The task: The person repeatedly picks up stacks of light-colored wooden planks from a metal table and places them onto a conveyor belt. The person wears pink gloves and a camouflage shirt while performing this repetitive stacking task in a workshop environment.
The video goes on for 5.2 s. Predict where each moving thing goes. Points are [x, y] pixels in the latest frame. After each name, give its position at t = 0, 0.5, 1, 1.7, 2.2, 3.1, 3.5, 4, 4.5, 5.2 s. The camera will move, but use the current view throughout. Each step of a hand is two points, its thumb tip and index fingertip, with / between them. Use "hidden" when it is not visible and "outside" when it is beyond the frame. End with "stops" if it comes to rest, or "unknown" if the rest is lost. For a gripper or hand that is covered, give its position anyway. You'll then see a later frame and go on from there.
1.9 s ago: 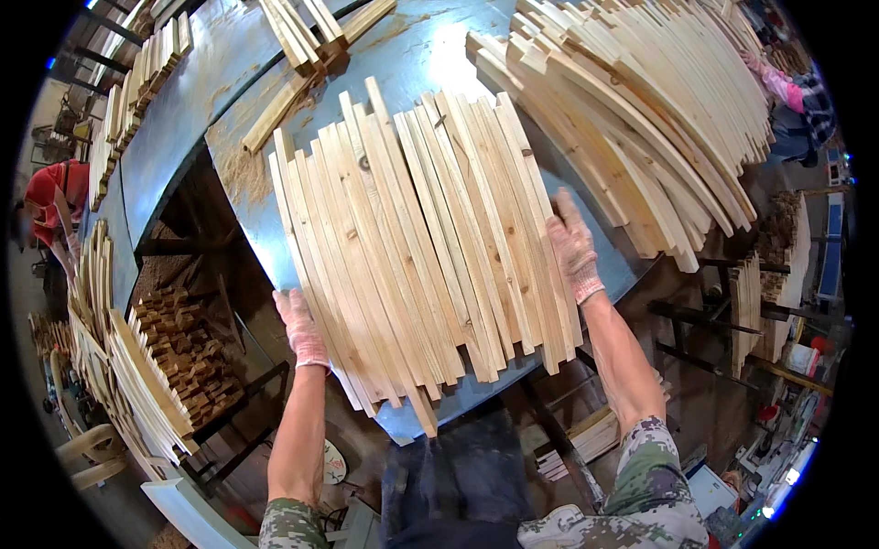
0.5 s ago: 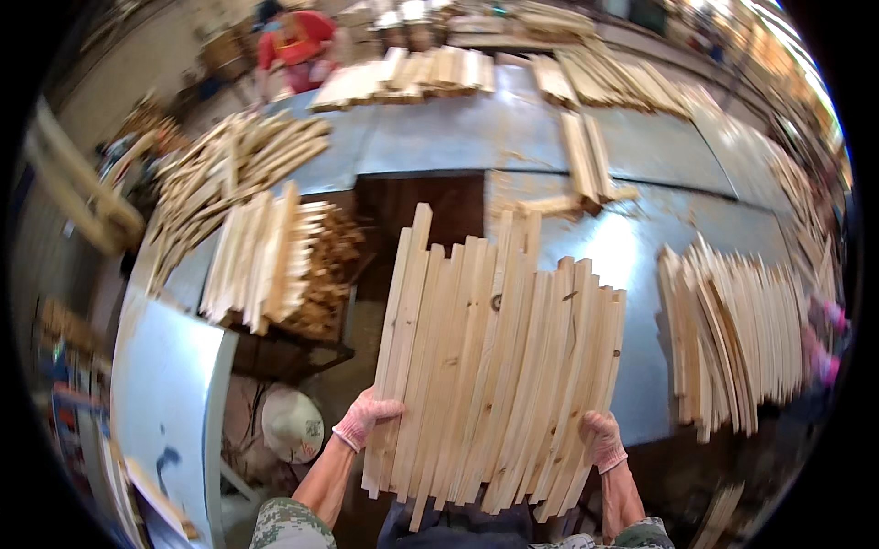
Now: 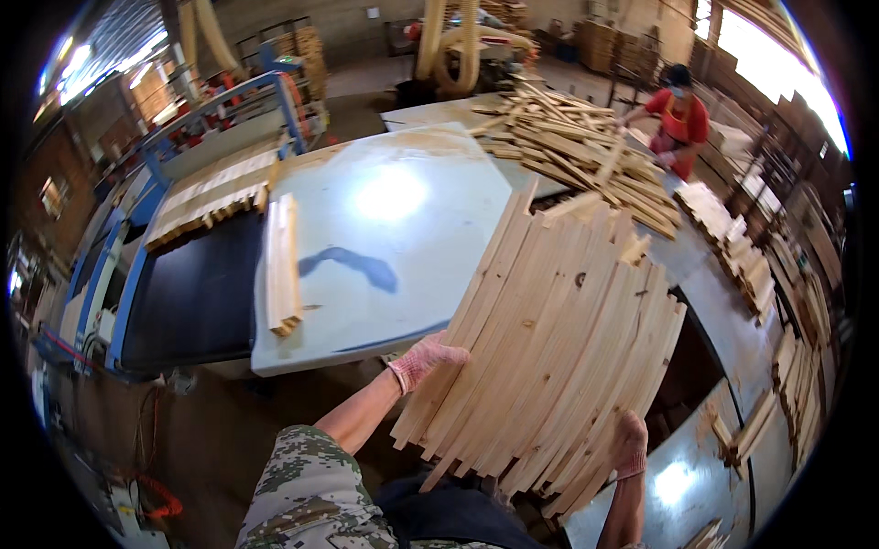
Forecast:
wide batch of wooden planks: [547, 350] [418, 289] [403, 253] [385, 239] [390, 231] [427, 208] stops
left hand: [468, 355]/[472, 336] [339, 284]/[346, 296] [317, 236]/[293, 225] [295, 248]/[271, 251] [347, 234]/[345, 221] [624, 398]/[618, 386] [621, 324]/[612, 320] [579, 274]/[583, 282] [676, 285]/[670, 294] [730, 278]/[725, 261]
right hand: [632, 413]/[622, 410] [501, 276]/[499, 272] [466, 219]/[469, 219] [452, 239]/[468, 232] [512, 450]/[506, 458] [605, 446]/[602, 450] [614, 438]/[604, 446] [669, 361]/[662, 367] [715, 315]/[714, 322] [740, 288]/[747, 294]

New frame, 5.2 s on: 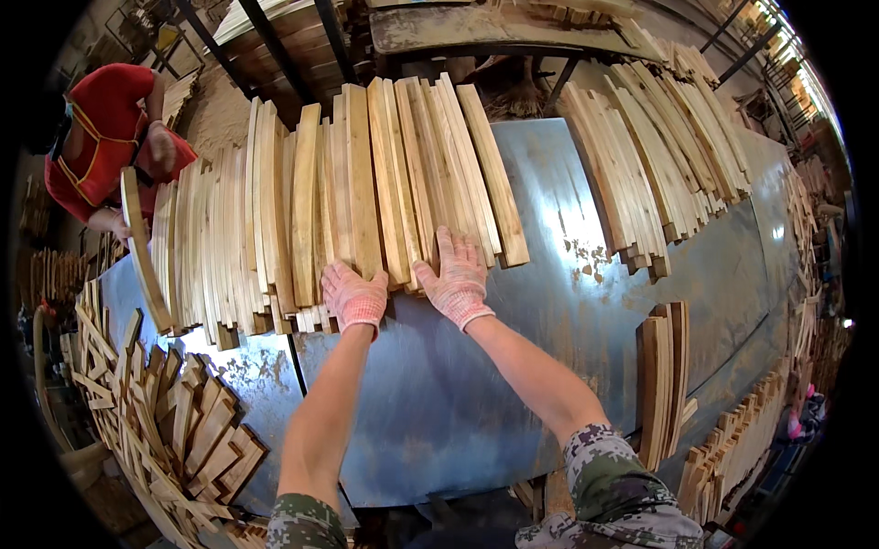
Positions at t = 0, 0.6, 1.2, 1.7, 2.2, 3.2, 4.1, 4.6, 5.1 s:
small bundle of wooden planks: [385, 181] [382, 176] [394, 303] outside outside outside hidden hidden hidden
single yellowish wooden plank: [305, 203] [305, 203] [305, 203] [305, 203] [305, 203] [305, 203] [305, 203] [303, 194] [299, 224]
left hand: [381, 274]/[335, 260] [407, 223]/[353, 198] [409, 348]/[366, 297] outside/[320, 543] outside outside [262, 345]/[233, 332] [247, 260]/[223, 258] [290, 245]/[243, 218]
right hand: [420, 266]/[448, 227] [412, 270]/[432, 233] [455, 383]/[461, 359] [393, 492]/[386, 466] outside outside [322, 290]/[335, 250] [303, 285]/[309, 245] [310, 304]/[319, 259]

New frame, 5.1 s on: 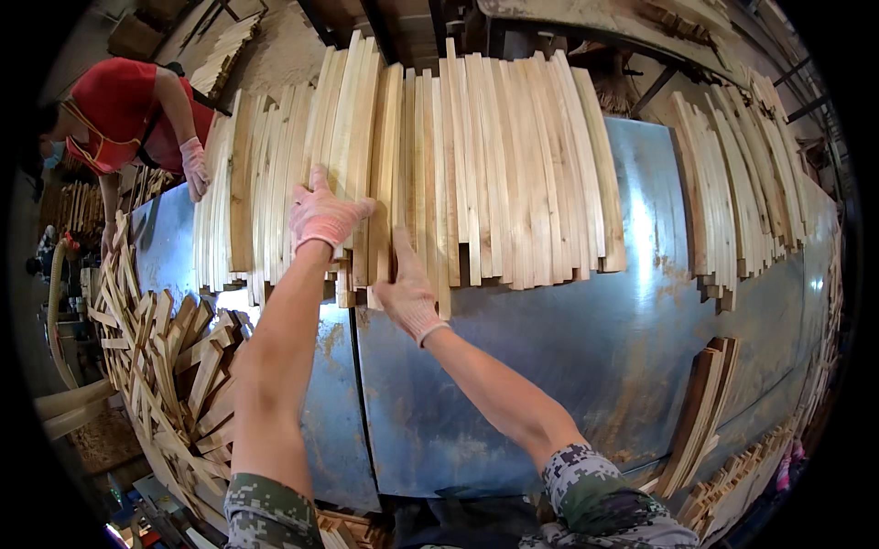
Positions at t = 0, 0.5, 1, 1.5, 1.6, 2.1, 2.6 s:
single yellowish wooden plank: [389, 185] [469, 370] [685, 436] [682, 443] [682, 443] [682, 443] hidden
small bundle of wooden planks: [343, 151] [360, 219] [346, 219] [342, 211] [347, 231] [403, 339] [357, 423]
left hand: [371, 207]/[315, 168] [363, 311]/[315, 266] [367, 294]/[311, 252] [374, 307]/[313, 261] [381, 323]/[318, 278] [417, 421]/[370, 385] [389, 493]/[363, 467]
right hand: [385, 278]/[403, 228] [486, 445]/[486, 420] [640, 490]/[651, 485] [635, 479]/[650, 469] [598, 468]/[607, 452] [417, 399]/[432, 373] [398, 484]/[403, 449]

